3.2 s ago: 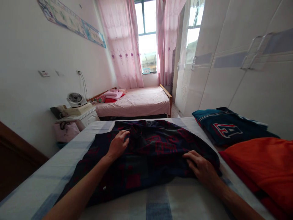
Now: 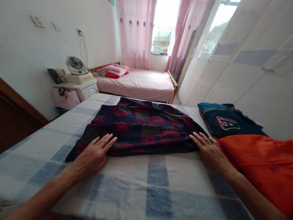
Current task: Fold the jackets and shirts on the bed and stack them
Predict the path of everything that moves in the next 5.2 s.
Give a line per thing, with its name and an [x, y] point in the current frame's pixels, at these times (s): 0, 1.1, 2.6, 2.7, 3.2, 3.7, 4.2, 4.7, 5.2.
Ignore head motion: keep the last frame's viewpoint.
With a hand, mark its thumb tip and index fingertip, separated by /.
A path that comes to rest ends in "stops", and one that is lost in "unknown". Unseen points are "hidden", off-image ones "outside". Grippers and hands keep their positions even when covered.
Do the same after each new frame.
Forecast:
dark navy and red plaid shirt: [144, 130] [145, 131] [140, 134] [141, 135] [140, 134] [140, 136] [149, 138] [149, 139] [154, 133]
left hand: [104, 154]/[117, 140] [101, 133]/[104, 130] [106, 105]/[108, 107] [107, 107]/[110, 106] [97, 112]/[100, 112] [89, 124]/[99, 123] [139, 129]/[142, 127] [142, 107]/[140, 103] [131, 109]/[135, 106]
right hand: [202, 148]/[190, 136] [192, 137]/[187, 134] [170, 107]/[170, 108] [169, 107]/[169, 108] [179, 112]/[178, 111] [181, 125]/[180, 122] [186, 129]/[181, 127] stops

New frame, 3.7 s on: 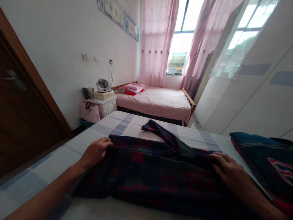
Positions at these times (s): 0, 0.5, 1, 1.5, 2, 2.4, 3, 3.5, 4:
dark navy and red plaid shirt: [158, 171] [168, 175] [167, 174] [176, 173] [170, 176] [171, 177] [166, 176] [164, 177] [160, 174]
left hand: [104, 147]/[114, 146] [157, 163]/[160, 158] [159, 129]/[157, 125] [152, 139]/[157, 137] [149, 194]/[156, 170] [137, 187]/[145, 191] [131, 202]/[132, 193] [121, 168]/[127, 160] [124, 159]/[122, 160]
right hand: [214, 164]/[209, 158] [220, 170]/[212, 165] [220, 171]/[211, 164] [219, 171]/[212, 164] [220, 170]/[213, 164] [222, 172]/[215, 168] [225, 172]/[213, 161] [182, 149]/[181, 152] [196, 153]/[192, 150]

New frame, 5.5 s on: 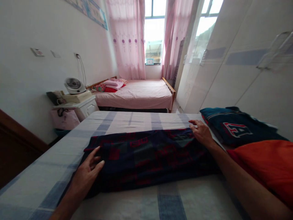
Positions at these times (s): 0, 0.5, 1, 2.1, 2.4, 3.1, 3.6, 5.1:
dark navy and red plaid shirt: [149, 159] [147, 156] [148, 159] [148, 157] [147, 156] [147, 157] [152, 157] [95, 175]
left hand: [103, 158]/[99, 147] [128, 161]/[130, 148] [136, 161]/[137, 147] [112, 147]/[112, 144] [109, 136]/[111, 135] [120, 154]/[117, 143] [126, 153]/[124, 142] [106, 200]/[109, 182]
right hand: [191, 124]/[188, 122] [195, 130]/[193, 133] [179, 134]/[178, 134] [165, 134]/[163, 130] [166, 130]/[166, 133] [167, 135]/[165, 129] [207, 139]/[211, 140] [73, 118]/[88, 122]

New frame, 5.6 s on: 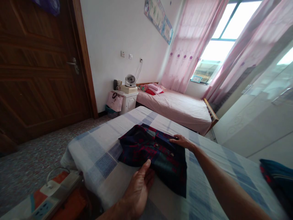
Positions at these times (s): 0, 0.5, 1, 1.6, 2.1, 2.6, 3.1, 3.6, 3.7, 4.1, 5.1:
dark navy and red plaid shirt: [156, 154] [176, 144] [177, 171] [174, 171] [173, 167] [176, 170] [178, 170] [175, 171] [175, 170] [173, 172] [169, 166]
left hand: [149, 162]/[150, 161] [158, 128]/[157, 126] [158, 160]/[153, 151] [162, 135]/[159, 139] [157, 130]/[154, 131] [157, 167]/[154, 158] [158, 174]/[161, 160] [154, 133]/[152, 134] [155, 132]/[153, 132] [167, 151]/[166, 140] [173, 135]/[165, 132]
right hand: [169, 141]/[171, 139] [199, 136]/[192, 133] [217, 203]/[209, 192] [206, 163]/[205, 158] [195, 140]/[193, 138] [206, 191]/[203, 181] [201, 202]/[194, 188] [159, 207]/[153, 185] [159, 210]/[152, 188] [185, 169]/[186, 155] [184, 146]/[182, 141]

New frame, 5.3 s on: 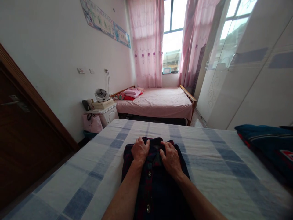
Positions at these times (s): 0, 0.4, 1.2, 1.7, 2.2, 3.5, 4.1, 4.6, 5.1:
dark navy and red plaid shirt: [154, 180] [154, 179] [153, 181] [152, 181] [152, 182] [155, 192] stops
left hand: [147, 140]/[143, 141] [139, 140]/[141, 138] [137, 145]/[139, 139] [138, 143]/[142, 139] [139, 142]/[141, 138] [135, 148]/[134, 140] [139, 196]/[141, 173] outside outside/[152, 207]
right hand: [162, 149]/[160, 143] [162, 150]/[160, 143] [162, 150]/[160, 143] [162, 150]/[160, 143] [162, 150]/[160, 142] [171, 140]/[169, 136] [184, 192]/[176, 180] outside outside

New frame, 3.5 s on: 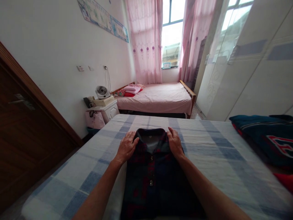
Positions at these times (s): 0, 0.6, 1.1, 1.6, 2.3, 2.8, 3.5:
dark navy and red plaid shirt: [157, 174] [156, 174] [156, 173] [155, 171] [154, 173] [154, 171] [181, 193]
left hand: [138, 138]/[137, 131] [143, 175]/[144, 158] outside/[148, 200] [143, 194]/[154, 181] outside/[155, 211] [146, 186]/[151, 177] [157, 173]/[164, 159]
right hand: [170, 131]/[169, 127] [181, 171]/[174, 162] [192, 206]/[193, 213] outside/[161, 215] [161, 181]/[159, 180] [165, 187]/[159, 182] outside/[233, 213]

